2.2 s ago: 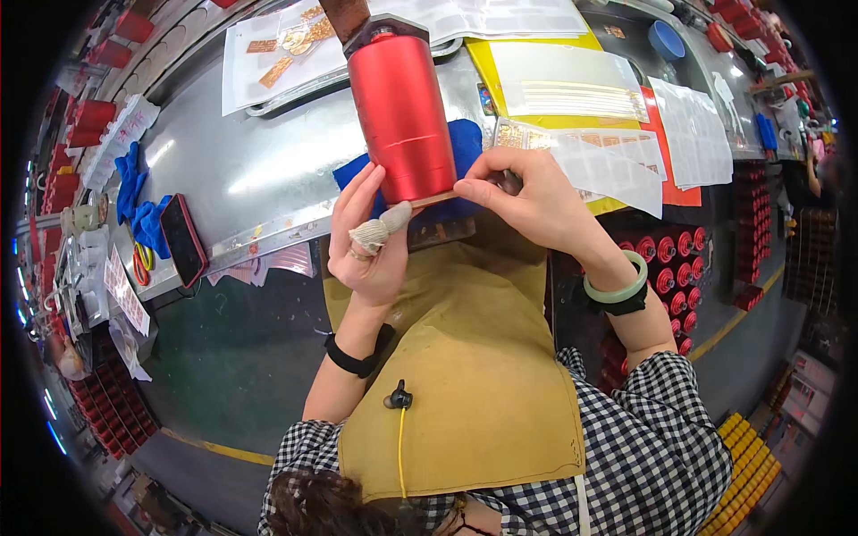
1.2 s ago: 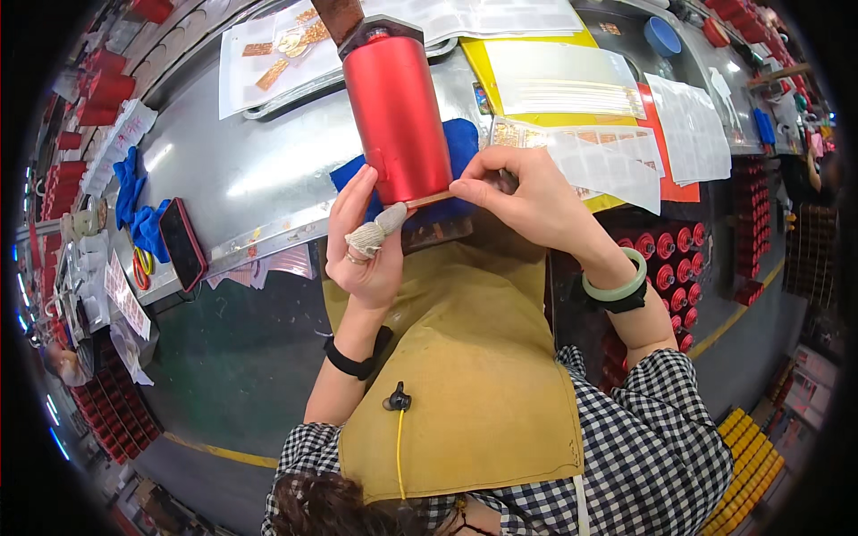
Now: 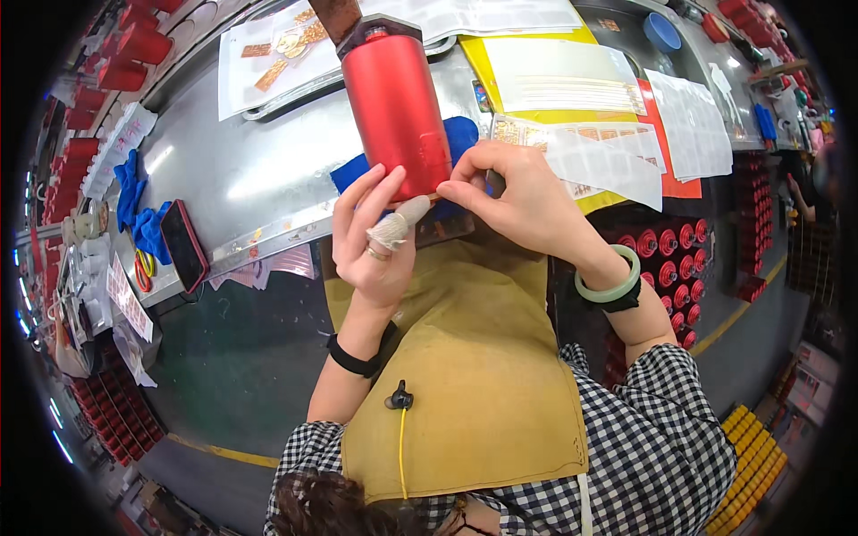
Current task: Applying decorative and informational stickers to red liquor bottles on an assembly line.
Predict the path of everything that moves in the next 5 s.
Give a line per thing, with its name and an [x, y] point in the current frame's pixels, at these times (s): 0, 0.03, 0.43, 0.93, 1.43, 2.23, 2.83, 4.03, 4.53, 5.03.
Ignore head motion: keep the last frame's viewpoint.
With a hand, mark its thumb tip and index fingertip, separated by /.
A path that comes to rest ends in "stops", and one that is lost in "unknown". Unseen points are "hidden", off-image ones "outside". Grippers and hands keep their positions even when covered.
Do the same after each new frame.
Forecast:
dark flat scraper: [493, 182] [493, 183] [507, 180] [492, 190] [476, 195] [474, 195] [474, 194] [488, 191] [502, 186] [444, 202]
left hand: [417, 204]/[411, 187] [416, 204]/[412, 187] [402, 204]/[392, 185] [402, 203]/[392, 179] [403, 204]/[393, 181] [403, 202]/[392, 182] [401, 202]/[389, 180] [401, 202]/[396, 187] [413, 202]/[417, 182] [424, 201]/[402, 145]
right hand: [447, 190]/[460, 186] [447, 190]/[460, 185] [455, 182]/[470, 181] [469, 185]/[466, 173] [446, 193]/[461, 178] [442, 193]/[456, 179] [442, 192]/[456, 179] [460, 181]/[464, 179] [474, 177]/[477, 171] [471, 202]/[455, 196]

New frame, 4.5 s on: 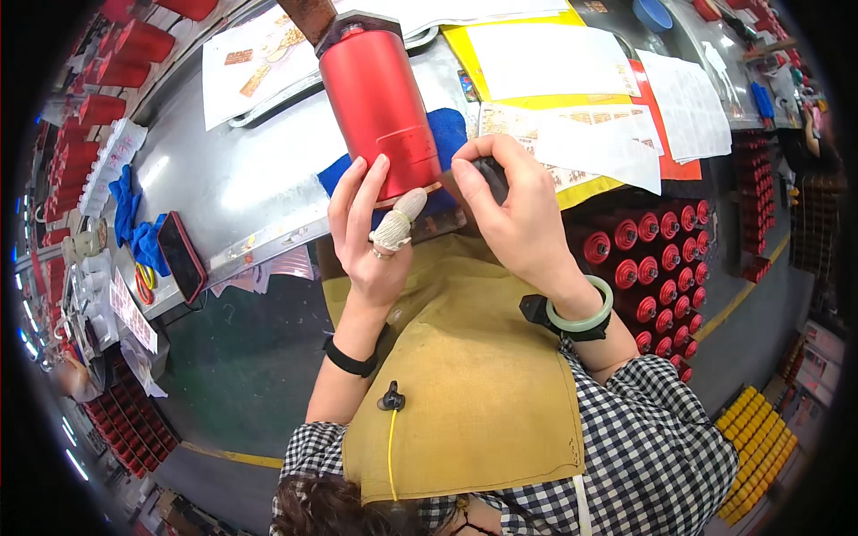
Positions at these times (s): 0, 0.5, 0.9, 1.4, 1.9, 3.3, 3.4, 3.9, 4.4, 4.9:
thin gold strip sticker: [424, 192] [411, 198] [409, 198] [410, 197] [402, 200] [400, 200] [401, 199] [411, 195] [397, 200] [400, 199]
dark flat scraper: [491, 178] [430, 198] [439, 195] [442, 197] [438, 199] [439, 202] [439, 199] [437, 202] stops
left hand: [402, 199]/[403, 179] [413, 197]/[383, 143] [400, 192]/[374, 134] [411, 187]/[377, 130] [410, 195]/[357, 140] [398, 192]/[364, 142] [392, 191]/[359, 145] [409, 184]/[395, 129] [397, 194]/[344, 145] [384, 194]/[344, 153]
right hand: [461, 171]/[465, 163] [459, 197]/[441, 191] [464, 205]/[449, 199] [471, 199]/[453, 197] [474, 195]/[455, 194] [471, 192]/[452, 194] [471, 189]/[453, 191] [464, 192]/[446, 196] [470, 195]/[452, 196] [472, 200]/[456, 198]

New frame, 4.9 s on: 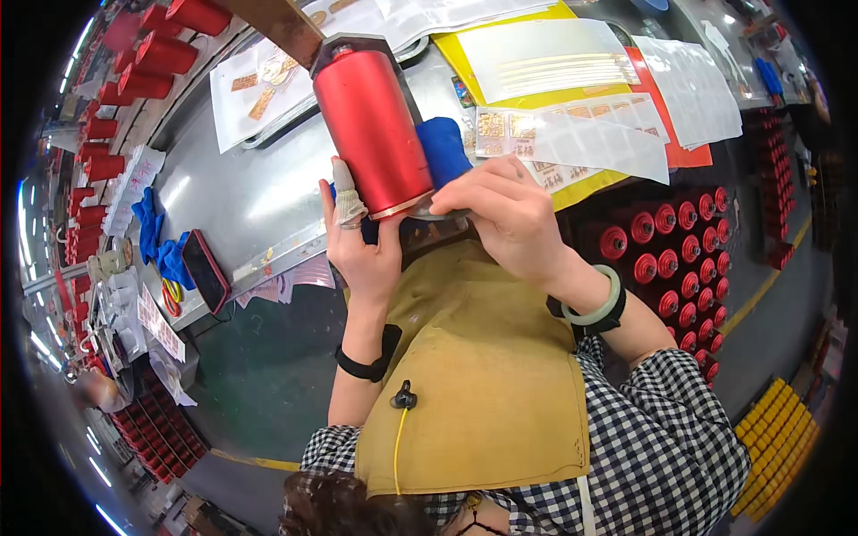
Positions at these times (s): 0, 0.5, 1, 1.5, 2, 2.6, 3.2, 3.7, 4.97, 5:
thin gold strip sticker: [402, 206] [404, 203] [402, 208] [412, 211] [416, 215] [419, 217] [405, 212] hidden [389, 214] [389, 213]
dark flat scraper: [432, 212] [436, 201] [434, 245] [544, 25] hidden hidden hidden hidden hidden hidden
white translucent cover sheet: [690, 91] [690, 91] [690, 91] [690, 91] [690, 91] [690, 91] [690, 91] [690, 91] [724, 86] [722, 84]
left hand: [388, 203]/[345, 167] [379, 205]/[342, 170] [417, 202]/[334, 152] [436, 198]/[346, 144] [437, 203]/[351, 148] [437, 203]/[357, 152] [416, 196]/[339, 152] unknown
right hand: [468, 203]/[449, 203] [468, 195]/[446, 194] [456, 241]/[441, 236] [529, 32]/[527, 24] outside outside [670, 106]/[670, 105] [675, 147]/[677, 145] [619, 48]/[620, 41] [616, 45]/[618, 39]

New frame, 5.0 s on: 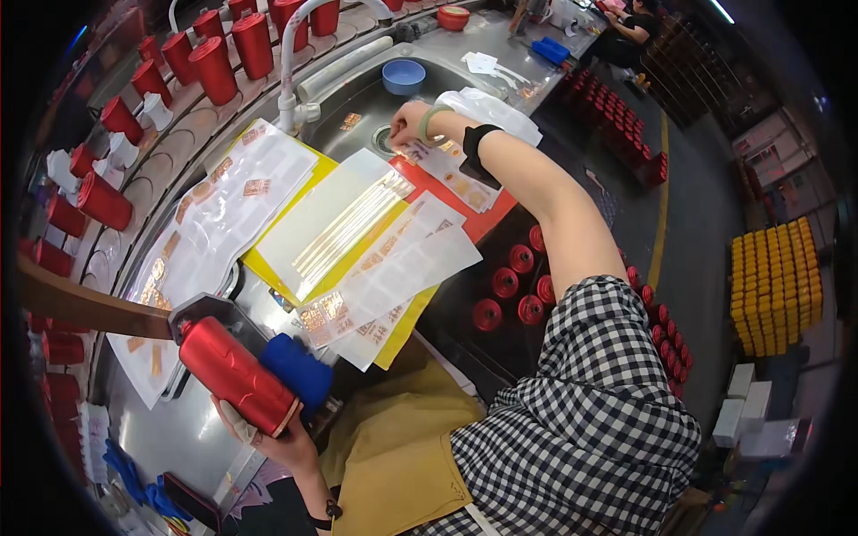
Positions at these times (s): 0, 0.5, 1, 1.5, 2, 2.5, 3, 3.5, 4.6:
dark flat scraper: hidden hidden [300, 176] [229, 333] [225, 317] [224, 319] [223, 320] [240, 300] [253, 325]
gold Chinese character sticker: [414, 153] [363, 173] [268, 218] [231, 382] [232, 364] stops
left hand: [292, 399]/[223, 401] [306, 405]/[229, 410] [311, 401]/[224, 386] [306, 413]/[240, 372] [239, 376]/[212, 352] [243, 376]/[217, 356] [242, 375]/[218, 356] [221, 371]/[200, 350] [206, 364]/[197, 343]
right hand: [392, 150]/[394, 140] [382, 149]/[383, 140] [276, 200]/[269, 196] [214, 359]/[208, 353] [211, 344]/[206, 337] [206, 343]/[204, 335] [206, 342]/[205, 334] [214, 319]/[209, 307] [222, 352]/[220, 310]

